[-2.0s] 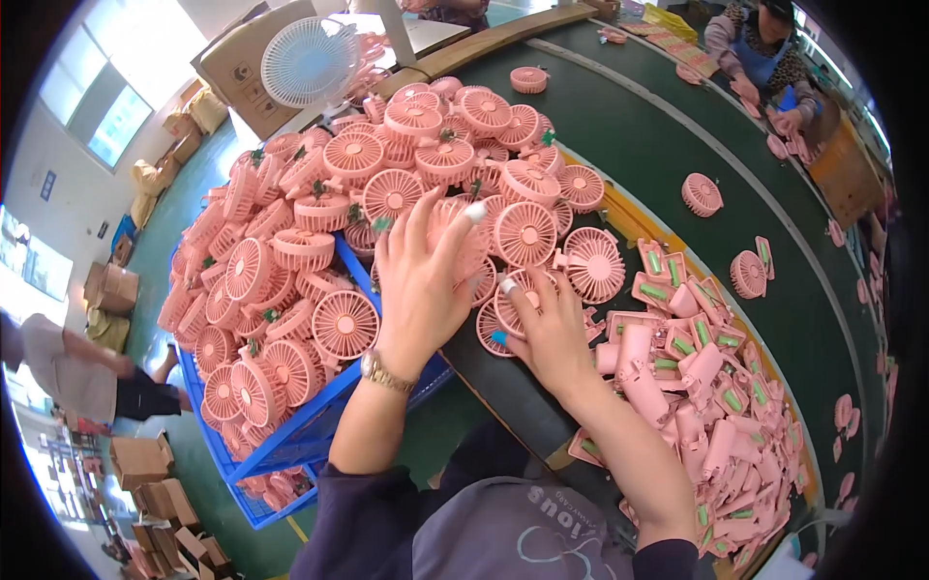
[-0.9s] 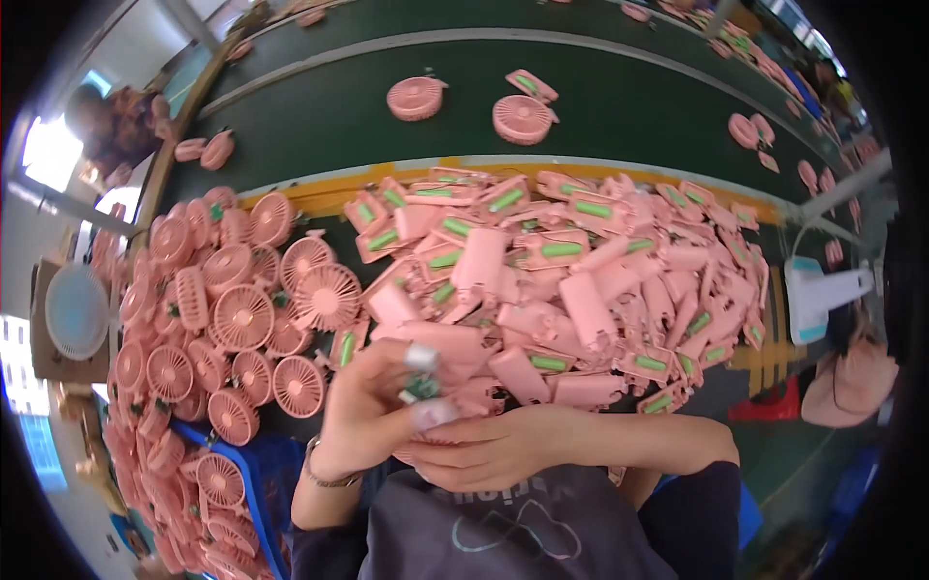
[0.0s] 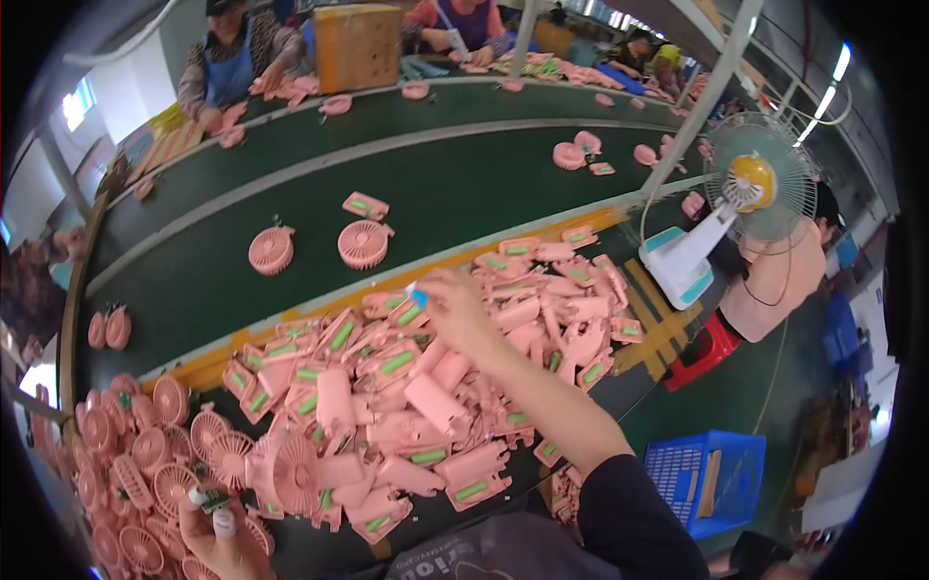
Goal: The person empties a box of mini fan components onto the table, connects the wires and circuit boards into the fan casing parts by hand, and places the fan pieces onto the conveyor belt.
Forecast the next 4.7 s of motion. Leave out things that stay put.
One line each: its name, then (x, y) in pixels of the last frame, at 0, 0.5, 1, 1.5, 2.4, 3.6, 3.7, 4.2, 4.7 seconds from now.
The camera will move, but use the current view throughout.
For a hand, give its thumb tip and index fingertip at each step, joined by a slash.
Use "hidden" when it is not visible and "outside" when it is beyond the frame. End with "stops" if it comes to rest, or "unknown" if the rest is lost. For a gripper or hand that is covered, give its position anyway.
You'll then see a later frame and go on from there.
pink round fan head: (286, 471) (267, 459) (264, 485) (300, 457) (463, 492) (403, 477) (383, 436) (337, 205) (337, 205)
pink casing with green battery: hidden (411, 303) (391, 312) (430, 379) (494, 497) (441, 460) (436, 396) (319, 160) (374, 182)
pink round fan head: (363, 244) (363, 244) (363, 244) (363, 244) (363, 244) (363, 244) (363, 244) (467, 216) (502, 181)
pink round fan head: (270, 249) (270, 249) (270, 249) (270, 249) (270, 249) (270, 249) (270, 249) (270, 249) (369, 238)
left hand: (221, 507)/(201, 482) (222, 499)/(198, 486) (227, 503)/(211, 487) (230, 450)/(219, 426) (439, 474)/(440, 459) (361, 463)/(365, 452) (300, 386)/(300, 373) (343, 203)/(336, 198) (380, 165)/(379, 165)
right hand: (426, 296)/(419, 283) (429, 286)/(418, 269) (408, 297)/(401, 287) (416, 361)/(407, 343) (489, 465)/(485, 453) (405, 448)/(409, 437) (364, 380)/(359, 356) (465, 225)/(459, 199) (517, 263)/(500, 248)

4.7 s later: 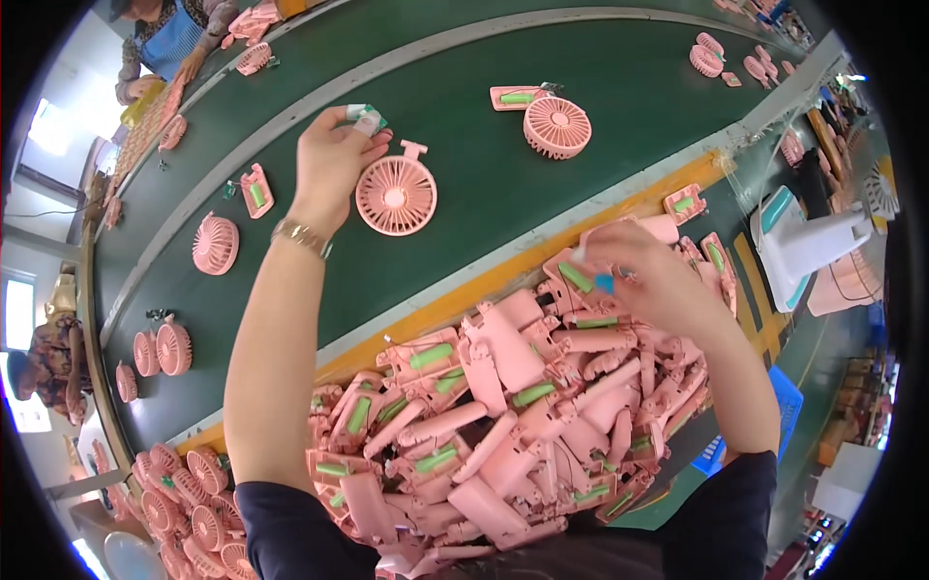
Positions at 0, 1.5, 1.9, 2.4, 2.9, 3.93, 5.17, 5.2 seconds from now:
pink round fan head: (395, 194) hidden hidden hidden hidden hidden (592, 113) (592, 113)
pink casing with green battery: (578, 278) hidden hidden (552, 547) (550, 554) (521, 558) (558, 146) (558, 146)
pink round fan head: (173, 347) (173, 347) (173, 347) (173, 347) (173, 347) (173, 347) (305, 245) (301, 246)
left hand: (376, 120)/(376, 117) outside outside outside outside outside (260, 222)/(248, 226) (257, 222)/(245, 221)
right hand: (613, 282)/(589, 257) outside/(481, 575) outside outside outside outside (471, 280)/(455, 265) (459, 301)/(444, 288)

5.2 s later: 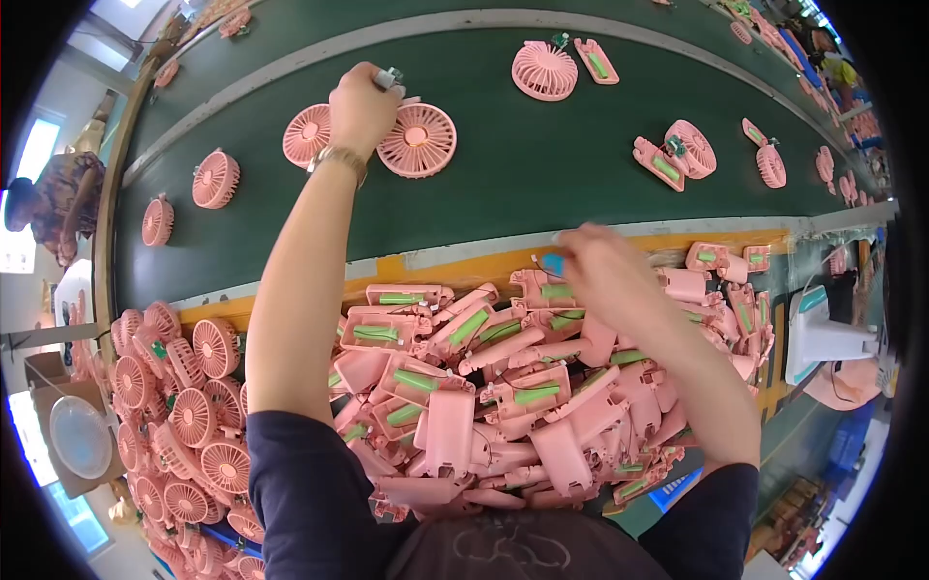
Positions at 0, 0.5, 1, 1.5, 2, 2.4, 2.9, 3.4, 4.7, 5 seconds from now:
pink round fan head: (417, 139) (389, 430) outside (532, 576) (534, 569) (535, 563) (536, 556) (541, 518) (721, 181) (721, 181)
pink casing with green battery: (549, 290) (543, 376) (558, 574) (525, 558) (560, 574) outside outside (658, 539) (798, 455) (798, 455)
pink round fan head: (309, 135) (309, 135) (309, 135) (309, 135) (309, 135) (309, 135) (309, 135) (309, 135) (441, 108) (436, 87)
left hand: (392, 94)/(375, 89) (382, 338)/(351, 285) (525, 563)/(557, 574) (495, 538)/(523, 537) (533, 560)/(547, 548) (516, 562)/(537, 562) outside (512, 469)/(525, 452) (510, 91)/(505, 85) (409, 48)/(414, 28)
right hand: (588, 251)/(578, 234) (593, 342)/(578, 327) (562, 555)/(570, 548) (532, 542)/(535, 533) (572, 550)/(578, 558) (574, 557)/(583, 566) (561, 563)/(570, 570) (667, 488)/(691, 474) (624, 461)/(641, 437) (626, 452)/(646, 435)

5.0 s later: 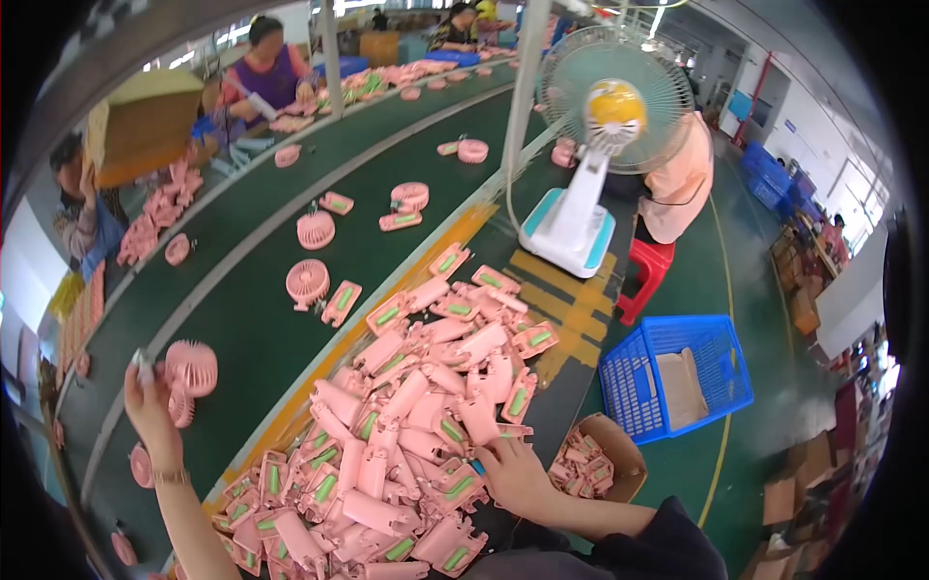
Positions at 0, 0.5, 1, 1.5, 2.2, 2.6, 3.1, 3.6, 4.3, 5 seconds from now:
pink round fan head: (190, 368) (287, 557) outside outside outside outside outside (286, 321) (352, 249) (352, 249)
pink casing with green battery: hidden (470, 377) (460, 557) (451, 566) (451, 564) (448, 566) outside (329, 309) (390, 221) (390, 221)
pink round fan head: (179, 406) (179, 406) (179, 406) (179, 406) (179, 406) (179, 406) (179, 406) (179, 406) (230, 335) outside
left hand: (145, 371)/(143, 357) (231, 552)/(220, 533) outside/(397, 571) (399, 579)/(394, 568) (390, 575)/(383, 555) outside/(382, 573) outside (317, 350)/(321, 339) (194, 351)/(189, 352) (256, 557)/(248, 541)
right hand: (488, 473)/(481, 451) (471, 412)/(463, 407) (450, 570)/(440, 567) (429, 568)/(421, 563) (430, 559)/(419, 552) (421, 566)/(414, 561) outside/(393, 573) (486, 458)/(465, 451) (417, 462)/(401, 450) (420, 551)/(405, 543)

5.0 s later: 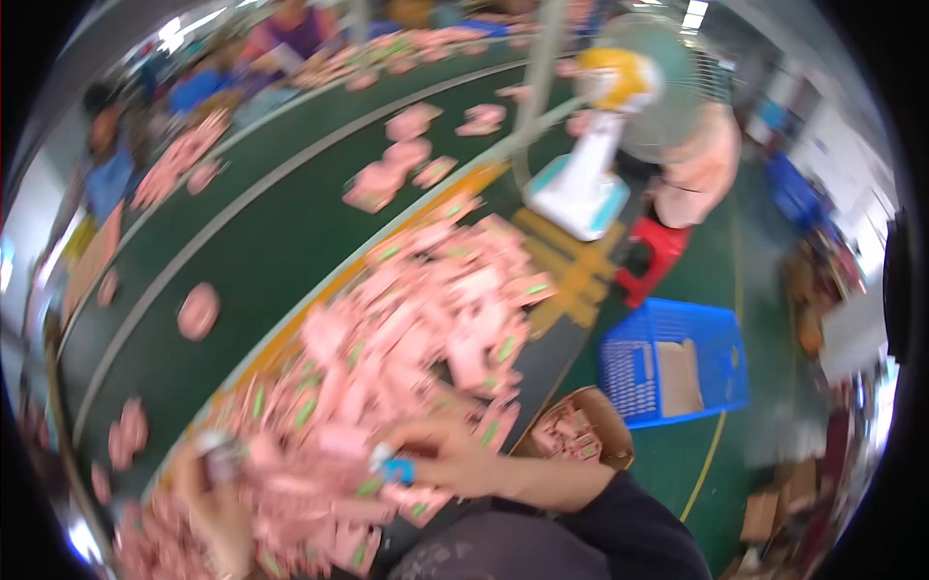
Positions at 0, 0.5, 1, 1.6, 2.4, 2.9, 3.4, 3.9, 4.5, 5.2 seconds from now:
pink round fan head: (283, 500) (323, 510) (365, 518) (387, 514) (346, 508) (199, 329) (237, 301) stops
pink casing with green battery: (356, 447) (406, 546) (394, 538) (392, 523) (384, 543) (207, 303) (266, 269) stops
pink round fan head: (197, 310) (197, 310) (197, 310) (197, 310) (197, 310) (197, 310) (197, 310) (267, 245) hidden hidden
pink casing with green battery: hidden hidden hidden hidden (469, 438) (492, 427) (494, 431) (456, 437) (382, 442) (377, 501)
left hand: (227, 455)/(222, 435) (379, 530)/(373, 512) (356, 514)/(351, 498) (362, 510)/(354, 495) (356, 552)/(352, 536) (175, 329)/(175, 322) (230, 260)/(222, 250) (226, 249)/(220, 238) (156, 487)/(154, 462) (284, 505)/(276, 490)
right hand: (391, 467)/(377, 457) (398, 520)/(381, 517) (394, 512)/(376, 502) (391, 493)/(384, 482) (376, 531)/(379, 525) (517, 417)/(525, 403) (508, 443)/(502, 424) (494, 443)/(485, 425) (438, 404)/(431, 387) (365, 494)/(361, 481)

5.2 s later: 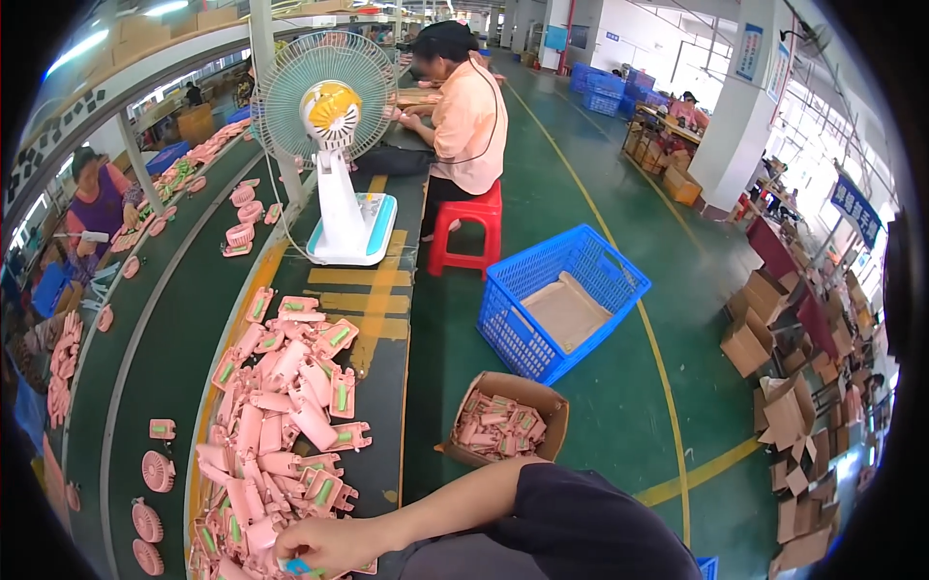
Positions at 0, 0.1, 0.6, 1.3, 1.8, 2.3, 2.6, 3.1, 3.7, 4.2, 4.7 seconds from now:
pink round fan head: hidden hidden (272, 548) (278, 548) (283, 549) (275, 554) outside (183, 435) (168, 323) stops
pink casing with green battery: (302, 570) (303, 570) (309, 573) (295, 571) (289, 567) (296, 574) outside (168, 397) (185, 343) stops
pink round fan head: (147, 522) (147, 522) (147, 522) (147, 522) (147, 522) (147, 522) (147, 522) (147, 522) (138, 445) hidden outside
pink casing with green battery: hidden hidden hidden hidden hidden hidden hidden hidden hidden (206, 467) (216, 512)
left hand: outside outside (286, 571)/(270, 558) (303, 571)/(283, 557) (290, 569)/(274, 561) (299, 578)/(287, 573) outside (132, 469)/(128, 463) (145, 428)/(133, 426) (66, 468)/(56, 453) outside
right hand: (295, 569)/(288, 561) outside/(288, 575) (319, 555)/(307, 553) (312, 547)/(293, 544) (305, 555)/(298, 545) (307, 561)/(302, 555) outside/(319, 579) (172, 370)/(169, 368) (228, 397)/(211, 385) (229, 488)/(212, 481) (201, 496)/(190, 491)

